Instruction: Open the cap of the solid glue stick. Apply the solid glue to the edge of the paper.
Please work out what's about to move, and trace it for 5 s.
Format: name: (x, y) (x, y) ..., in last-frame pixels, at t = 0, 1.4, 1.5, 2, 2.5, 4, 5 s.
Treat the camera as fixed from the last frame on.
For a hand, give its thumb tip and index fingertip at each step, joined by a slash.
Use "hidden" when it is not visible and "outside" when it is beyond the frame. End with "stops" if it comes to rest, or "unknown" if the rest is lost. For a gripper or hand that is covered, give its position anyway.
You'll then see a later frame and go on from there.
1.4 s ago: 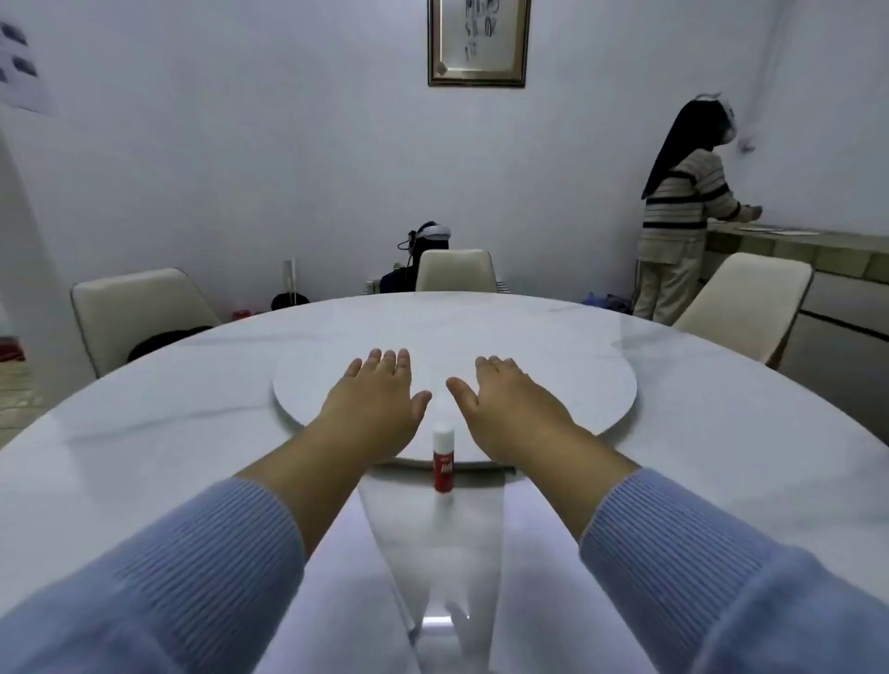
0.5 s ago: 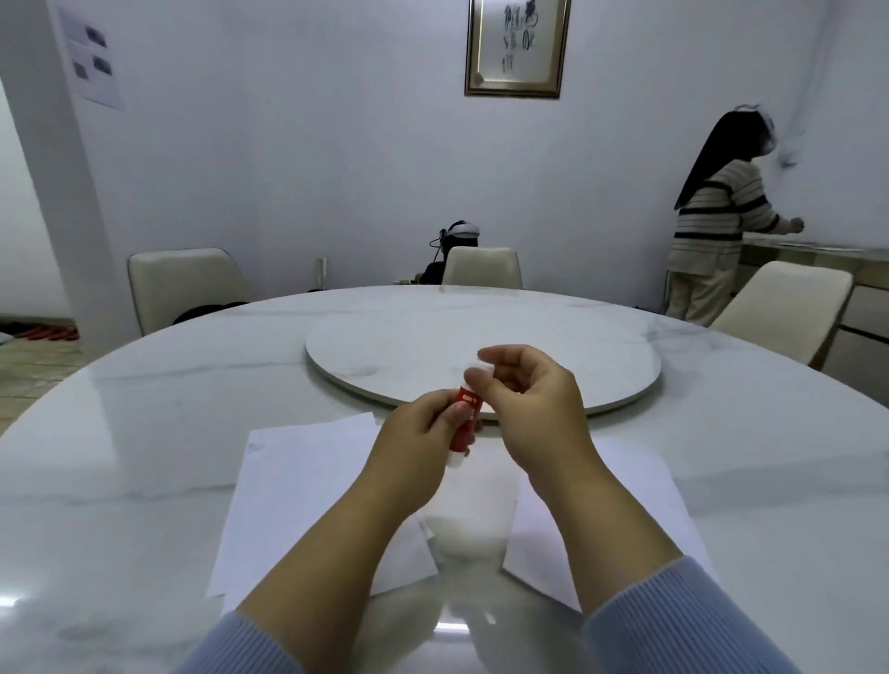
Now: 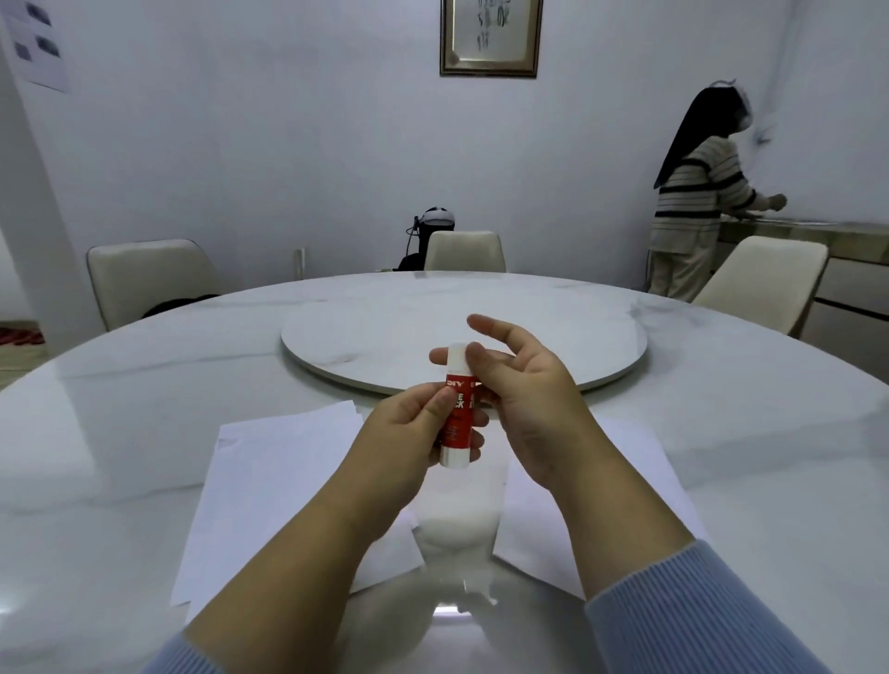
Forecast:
red and white glue stick: (457, 414) (462, 418) (462, 416) (385, 373) (403, 375) (404, 363) (406, 363)
small white glue cap: (458, 359) (470, 354) (472, 348) (468, 386) (465, 413) hidden hidden
left hand: (449, 384)/(480, 393) (454, 385)/(486, 394) (453, 382)/(485, 393) (372, 352)/(398, 358) (395, 356)/(415, 359) (403, 351)/(418, 344) (402, 351)/(413, 342)
right hand: (466, 340)/(460, 322) (455, 344)/(445, 343) (456, 338)/(443, 331) (457, 394)/(473, 376) (472, 405)/(464, 392) (446, 377)/(414, 465) (451, 368)/(394, 414)

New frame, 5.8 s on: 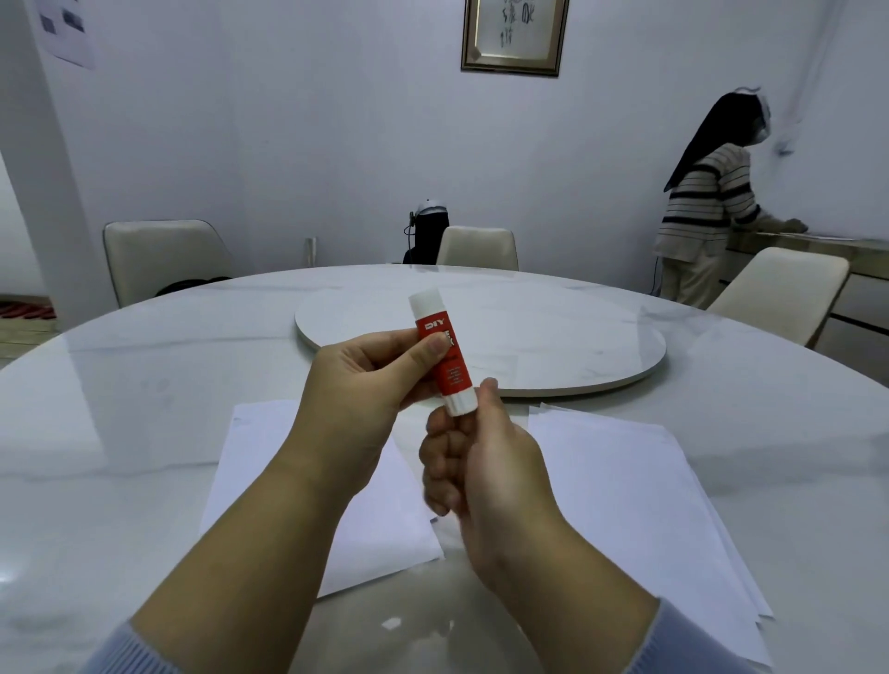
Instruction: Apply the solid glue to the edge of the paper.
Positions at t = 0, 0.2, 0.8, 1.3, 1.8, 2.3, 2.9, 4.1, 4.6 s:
red and white glue stick: (443, 353) (440, 348) (455, 360) (443, 354) (505, 339) (551, 348) (543, 352) (475, 483) (568, 430)
white paper sheet: (368, 511) (368, 511) (368, 511) (368, 511) (368, 511) (329, 496) (340, 497) (399, 578) (372, 575)
left hand: (445, 343)/(450, 331) (441, 340)/(449, 331) (456, 350)/(464, 337) (441, 346)/(450, 336) (413, 332)/(407, 312) (360, 439)/(319, 405) (378, 420)/(367, 390) (415, 473)/(421, 429) (430, 488)/(461, 442)
right hand: (480, 372)/(421, 425) (467, 369)/(412, 412) (484, 380)/(432, 428) (475, 372)/(416, 409) (530, 344)/(511, 354) (573, 349)/(556, 366) (568, 349)/(549, 367) (467, 453)/(465, 457) (587, 394)/(573, 412)

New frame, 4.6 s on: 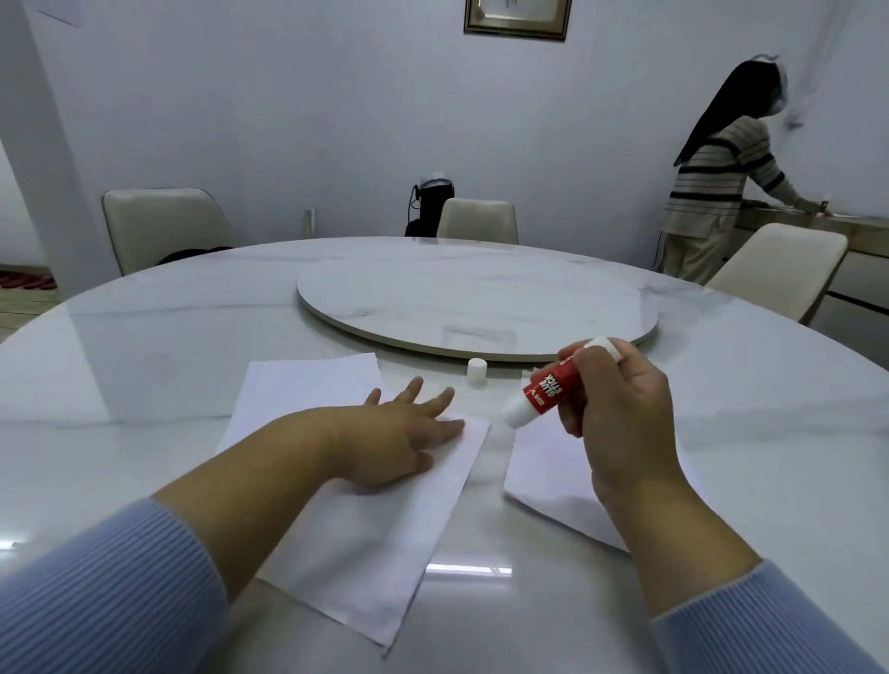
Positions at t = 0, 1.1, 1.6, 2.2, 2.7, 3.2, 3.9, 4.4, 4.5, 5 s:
red and white glue stick: (556, 385) (466, 400) (526, 387) (475, 379) (451, 417) (488, 489) (487, 385) (484, 424) (492, 450) (560, 306)
white paper sheet: (375, 514) (421, 497) (407, 526) (391, 543) (389, 543) (374, 541) (452, 502) (456, 510) stops
left hand: (428, 440)/(457, 401) (431, 470)/(444, 416) (417, 494)/(464, 446) (428, 476)/(422, 410) (418, 462)/(425, 407) (423, 475)/(428, 416) (455, 482)/(471, 427) (453, 485)/(471, 425) (452, 486)/(468, 424) (472, 497)/(497, 434)
right hand: (574, 353)/(560, 369) (469, 392)/(460, 392) (549, 371)/(529, 376) (485, 370)/(477, 371) (456, 408)/(449, 407) (502, 442)/(468, 453) (496, 375)/(485, 373) (491, 405)/(479, 410) (498, 421)/(483, 428) (539, 332)/(573, 314)

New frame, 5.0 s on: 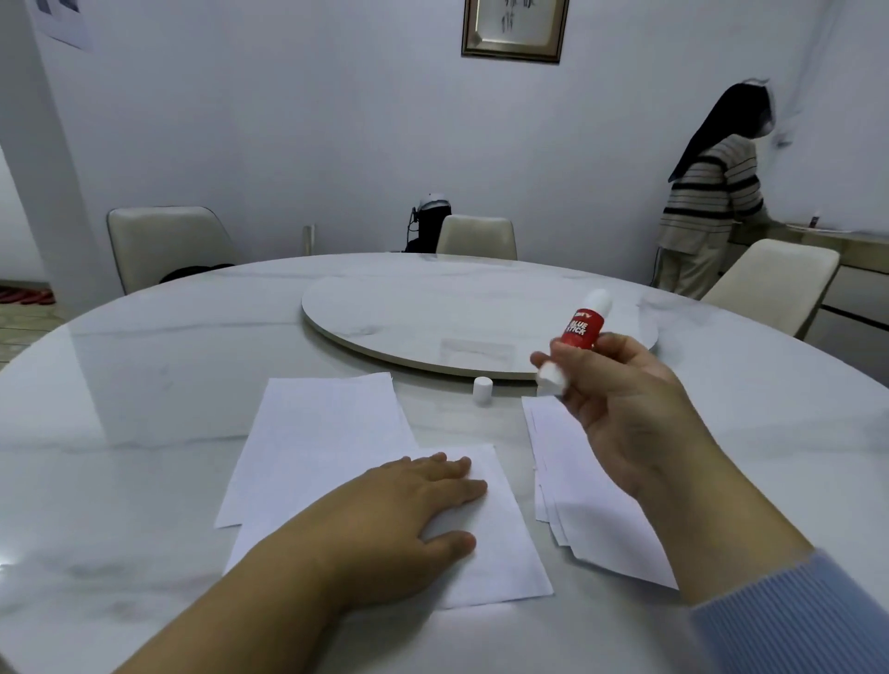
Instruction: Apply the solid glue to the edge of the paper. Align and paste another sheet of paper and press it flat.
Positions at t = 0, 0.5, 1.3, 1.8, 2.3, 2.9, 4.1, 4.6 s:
red and white glue stick: (578, 338) (457, 368) stops
white paper sheet: (472, 535) (466, 528) (476, 532) (426, 531) (426, 531) (426, 531) hidden hidden
white paper sheet: (604, 500) (604, 500) (659, 498) (688, 447) (475, 409) (398, 497) (397, 514) (394, 522)
left hand: (485, 519)/(508, 455) (477, 522)/(501, 457) (481, 514)/(510, 456) (457, 437)/(485, 420) (339, 407)/(334, 313) (286, 498)/(299, 483) (281, 524)/(310, 504) (242, 556)/(297, 507)
right hand: (548, 355)/(581, 337) (442, 394)/(460, 359) (607, 461)/(584, 385) (670, 373)/(687, 366) (544, 395)/(539, 357) (486, 489)/(482, 468) (480, 508)/(469, 496) (489, 499)/(473, 452)

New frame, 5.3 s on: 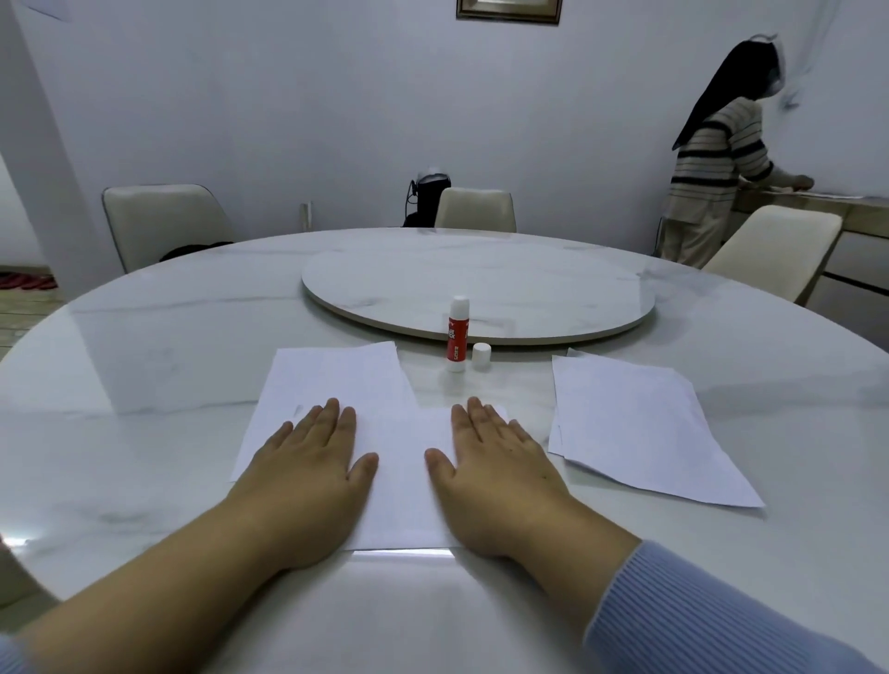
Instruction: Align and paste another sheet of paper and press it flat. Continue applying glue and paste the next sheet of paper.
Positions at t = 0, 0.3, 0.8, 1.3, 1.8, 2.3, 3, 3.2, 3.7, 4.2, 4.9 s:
red and white glue stick: (458, 335) (458, 335) (458, 335) (458, 335) (458, 335) (456, 332) (440, 339) (435, 358) (471, 437) (563, 314) (477, 368)
white paper sheet: (399, 479) (395, 482) (404, 459) (639, 167) (541, 303) (546, 310) stops
white paper sheet with torn corner: (336, 382) (336, 382) (336, 382) (336, 382) (337, 379) (357, 412) (376, 448) (378, 449) (373, 460) (356, 432) (358, 433)
left hand: (369, 441)/(350, 388) (367, 446)/(320, 394) (354, 428)/(295, 386) (367, 418)/(354, 371) (373, 449)/(379, 457) (408, 434)/(394, 383) (400, 396)/(397, 360) (399, 397)/(398, 362) (399, 398)/(397, 363) (428, 428)/(414, 387) (460, 447)/(458, 388)
right hand: (431, 444)/(456, 396) (431, 448)/(479, 394) (470, 430)/(495, 391) (711, 195)/(704, 191) (560, 325)/(565, 327) (431, 336)/(480, 329) (418, 346)/(441, 331) (418, 361)/(431, 354) (450, 473)/(458, 446) (556, 309)/(564, 317) (463, 373)/(464, 375)

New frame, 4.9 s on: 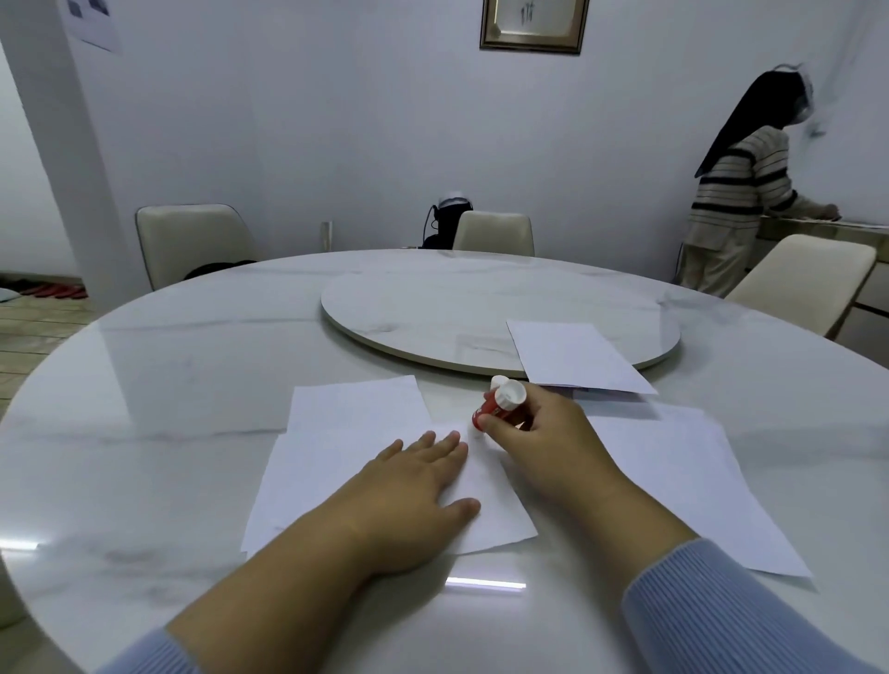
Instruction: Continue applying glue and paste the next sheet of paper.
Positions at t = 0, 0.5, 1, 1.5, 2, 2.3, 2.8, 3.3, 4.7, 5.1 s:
red and white glue stick: (497, 409) (534, 479) (591, 377) (480, 411) (485, 417) (550, 502) (582, 385) (523, 426) (479, 364) (483, 364)
white paper sheet with torn corner: (375, 486) (373, 488) (448, 539) (429, 533) (430, 534) (431, 532) (439, 539) (410, 524) (430, 542) (432, 547)
left hand: (478, 491)/(476, 426) (477, 491)/(474, 424) (494, 521)/(427, 445) (472, 488)/(457, 426) (464, 486)/(449, 425) (457, 482)/(450, 426) (463, 528)/(503, 474) (497, 510)/(489, 439) (526, 561)/(551, 471) (529, 557)/(552, 468)
right hand: (482, 412)/(484, 413) (519, 480)/(536, 484) (581, 369)/(584, 383) (465, 412)/(460, 394) (467, 415)/(466, 420) (536, 494)/(530, 510) (573, 373)/(557, 392) (509, 426)/(507, 433) (468, 370)/(493, 341) (698, 485)/(689, 425)

